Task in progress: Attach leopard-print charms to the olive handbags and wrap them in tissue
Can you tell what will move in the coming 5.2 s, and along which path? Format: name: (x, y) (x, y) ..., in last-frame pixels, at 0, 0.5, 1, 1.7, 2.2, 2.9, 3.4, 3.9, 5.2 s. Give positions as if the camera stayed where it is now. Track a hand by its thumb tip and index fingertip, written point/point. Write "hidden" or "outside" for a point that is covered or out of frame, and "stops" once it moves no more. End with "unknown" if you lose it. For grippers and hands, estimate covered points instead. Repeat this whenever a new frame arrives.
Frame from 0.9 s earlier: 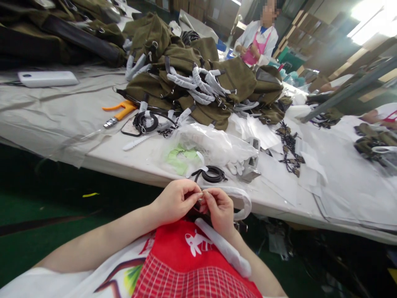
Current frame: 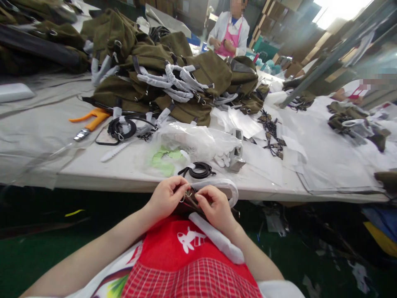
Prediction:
olive handbag with wrapped handles: (187, 207) (187, 200) (184, 203) (158, 212) (147, 219) (149, 222) (154, 218) (152, 211) (167, 205)
coiled black shoulder strap: (198, 171) (201, 168) (193, 162) (152, 205) (125, 227) (158, 203) (174, 200) hidden hidden
left hand: (189, 185)/(188, 193) (199, 170)/(190, 165) (184, 160)/(189, 152) (133, 225)/(137, 226) (109, 241)/(104, 249) (157, 213)/(161, 197) (169, 204)/(168, 206) (172, 206)/(183, 197) (138, 194)/(158, 185)
right hand: (197, 197)/(196, 199) (201, 217)/(199, 217) (193, 216)/(191, 215) (154, 231)/(145, 229) (157, 234)/(156, 230) (160, 232)/(158, 223) (167, 225)/(167, 217) (188, 199)/(190, 198) (215, 180)/(211, 184)

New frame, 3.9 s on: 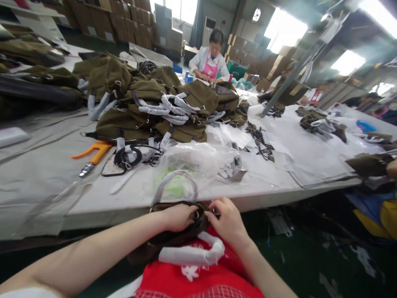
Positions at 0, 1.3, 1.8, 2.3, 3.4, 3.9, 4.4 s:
olive handbag with wrapped handles: (174, 234) (189, 224) (185, 206) (188, 215) hidden hidden (192, 202)
leopard-print charm with ring: hidden hidden hidden hidden hidden (261, 147) (274, 142)
left hand: (191, 224)/(199, 214) (167, 217)/(181, 205) unknown
right hand: (207, 215)/(208, 213) (226, 192)/(221, 195) (221, 185)/(218, 191) (227, 195)/(225, 197) (256, 168)/(253, 170) (258, 150)/(260, 150) (276, 143)/(274, 143)

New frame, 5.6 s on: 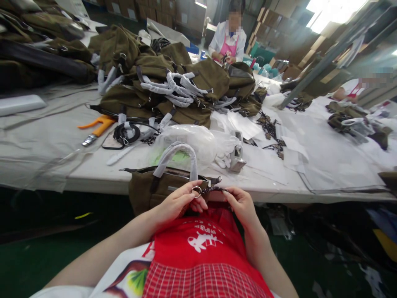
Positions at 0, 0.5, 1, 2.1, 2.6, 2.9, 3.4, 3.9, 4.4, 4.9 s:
olive handbag with wrapped handles: (163, 189) (163, 189) (163, 189) (163, 189) (163, 189) (163, 189) (163, 189) (163, 189) (166, 194) (167, 197)
leopard-print charm with ring: (207, 190) (204, 195) (201, 201) (199, 200) (205, 203) (203, 204) (194, 210) (188, 207) stops
left hand: (200, 194)/(203, 184) (196, 195)/(207, 192) (197, 206)/(204, 181) (192, 198)/(202, 189) (204, 203)/(212, 194) (204, 202)/(210, 195) (198, 201)/(198, 206) (190, 199)/(187, 205) (193, 184)/(190, 179) (198, 177)/(193, 178)
right hand: (224, 193)/(221, 194) (223, 196)/(221, 198) (213, 200)/(211, 193) (207, 194)/(206, 199) (212, 196)/(211, 204) (216, 194)/(213, 201) (203, 200)/(203, 197) (197, 195)/(194, 200) (196, 198)/(196, 204) (190, 186)/(191, 191)

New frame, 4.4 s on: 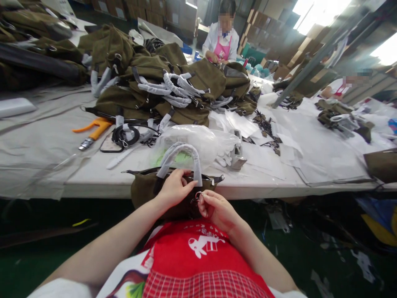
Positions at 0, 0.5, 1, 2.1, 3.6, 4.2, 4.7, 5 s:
olive handbag with wrapped handles: (171, 195) (172, 198) (173, 196) (167, 199) (168, 197) (169, 199) (164, 200) (158, 198)
leopard-print charm with ring: (197, 204) (196, 205) hidden (183, 198) (178, 195) (181, 195) (178, 197) (176, 199)
left hand: (198, 183)/(194, 178) (203, 176)/(198, 177) (191, 180)/(189, 184) (191, 178)/(185, 180) (180, 173)/(178, 174) (178, 177)/(181, 180) (175, 191)/(175, 183) (176, 187)/(175, 184)
right hand: (203, 196)/(203, 202) (196, 185)/(197, 190) unknown

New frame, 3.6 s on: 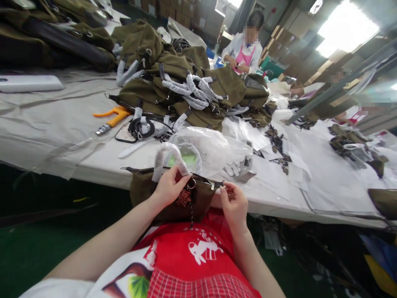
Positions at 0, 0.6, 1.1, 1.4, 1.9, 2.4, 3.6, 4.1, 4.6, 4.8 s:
olive handbag with wrapped handles: (172, 197) (173, 200) (168, 200) (161, 196) (164, 197) (169, 196) stops
leopard-print charm with ring: (184, 197) (186, 198) (183, 199) (181, 200) (184, 199) (191, 187) (185, 190) (185, 190) (191, 195) (193, 198)
thin tag string: hidden hidden hidden hidden hidden (252, 189) (252, 219) (206, 216) (195, 195) hidden
left hand: (191, 176)/(188, 177) (188, 179)/(189, 182) (183, 193)/(184, 185) (184, 189)/(183, 186) (190, 191)/(187, 186) (208, 182)/(205, 175) (238, 227)/(235, 229) (205, 219)/(197, 232) (187, 185)/(190, 185) (192, 191)/(194, 185)
right hand: (220, 190)/(222, 186) (208, 187)/(213, 181) (201, 186)/(204, 177) (200, 185)/(201, 172) (237, 186)/(235, 184) (253, 191)/(251, 188) (269, 220)/(265, 218) (215, 220)/(208, 215) (199, 198)/(196, 203) (198, 197)/(196, 202)

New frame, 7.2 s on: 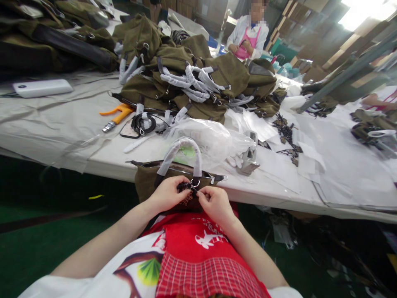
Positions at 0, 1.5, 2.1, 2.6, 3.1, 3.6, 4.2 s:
left hand: (190, 191)/(191, 188) (193, 190)/(194, 189) (191, 190)/(190, 191) (191, 192)/(193, 188) (191, 183)/(190, 188) (188, 179)/(186, 182) (193, 191)/(194, 191)
right hand: (200, 194)/(197, 199) (200, 188)/(198, 192) (199, 191)/(198, 192) (201, 187)/(195, 184) (197, 190)/(195, 191) (196, 192)/(195, 193) (199, 189)/(196, 195)

